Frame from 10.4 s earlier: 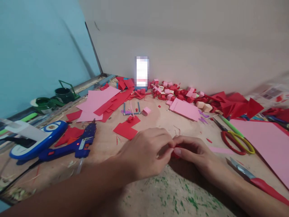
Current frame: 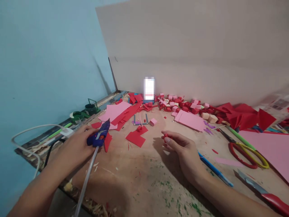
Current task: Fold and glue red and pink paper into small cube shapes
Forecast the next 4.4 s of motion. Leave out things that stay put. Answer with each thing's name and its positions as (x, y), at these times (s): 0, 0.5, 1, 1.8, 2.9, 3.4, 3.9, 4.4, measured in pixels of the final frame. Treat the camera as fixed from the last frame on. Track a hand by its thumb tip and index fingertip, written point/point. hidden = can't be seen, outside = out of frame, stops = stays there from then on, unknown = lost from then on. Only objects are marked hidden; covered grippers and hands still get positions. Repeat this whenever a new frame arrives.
blue hot glue gun: (99, 136) (106, 140) (111, 135) stops
small pink paper cube: (153, 122) (153, 122) (154, 123) (155, 126) (154, 137) (154, 139) stops
left hand: (97, 140)/(101, 132) (100, 141)/(108, 128) unknown
right hand: (164, 137)/(163, 135) (166, 135)/(165, 133) (169, 134)/(168, 134) (166, 137)/(167, 137) (168, 142)/(162, 145) (165, 144)/(161, 149) (165, 143)/(161, 148) (166, 145)/(162, 146)

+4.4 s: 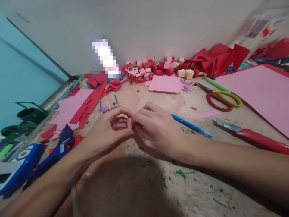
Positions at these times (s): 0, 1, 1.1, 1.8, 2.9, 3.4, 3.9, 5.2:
small folded red paper cube: (133, 125) hidden hidden hidden (132, 127) (133, 133) stops
small pink paper cube: (129, 124) (128, 120) (128, 121) (126, 125) (130, 131) (130, 137) hidden (133, 139)
left hand: (139, 133)/(134, 119) (129, 120)/(125, 116) (128, 121)/(125, 118) (125, 124)/(124, 120) (133, 131)/(133, 127) (133, 141)/(133, 138) (137, 144)/(130, 141) (133, 142)/(130, 143)
right hand: (136, 127)/(133, 130) (127, 122)/(136, 119) (125, 122)/(136, 120) (116, 124)/(131, 121) (135, 124)/(141, 126) (136, 130)/(132, 139) (136, 136)/(136, 146) (137, 133)/(131, 142)

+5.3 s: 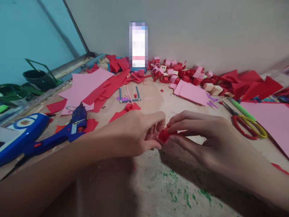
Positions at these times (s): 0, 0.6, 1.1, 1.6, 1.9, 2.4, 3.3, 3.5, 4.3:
small folded red paper cube: (164, 136) (164, 136) (176, 124) (172, 126) (173, 126) (173, 127) (172, 134) (172, 136) (166, 137)
left hand: (158, 145)/(156, 138) (161, 146)/(164, 130) (175, 139)/(167, 132) (163, 129)/(165, 135) (164, 128)/(163, 135) (164, 128)/(167, 134) (157, 141)/(169, 129) (159, 144)/(169, 132) (154, 156)/(146, 157)
right hand: (173, 135)/(164, 142) (172, 134)/(167, 142) (181, 124)/(182, 122) (178, 129)/(180, 127) (178, 129)/(181, 127) (178, 130)/(179, 127) (177, 141)/(175, 143) (176, 146)/(170, 146) (173, 144)/(170, 146)

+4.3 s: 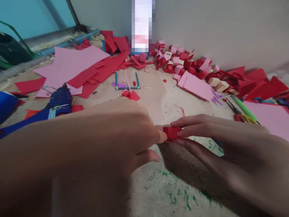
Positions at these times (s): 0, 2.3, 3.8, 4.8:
small folded red paper cube: (172, 133) (170, 136) (169, 134) (165, 138)
left hand: (155, 154)/(145, 155) (153, 139)/(154, 149) (159, 142)/(156, 138) (154, 142)/(156, 139)
right hand: (182, 141)/(178, 144) (177, 142)/(173, 148) (184, 142)/(170, 146) (171, 156)/(158, 160)

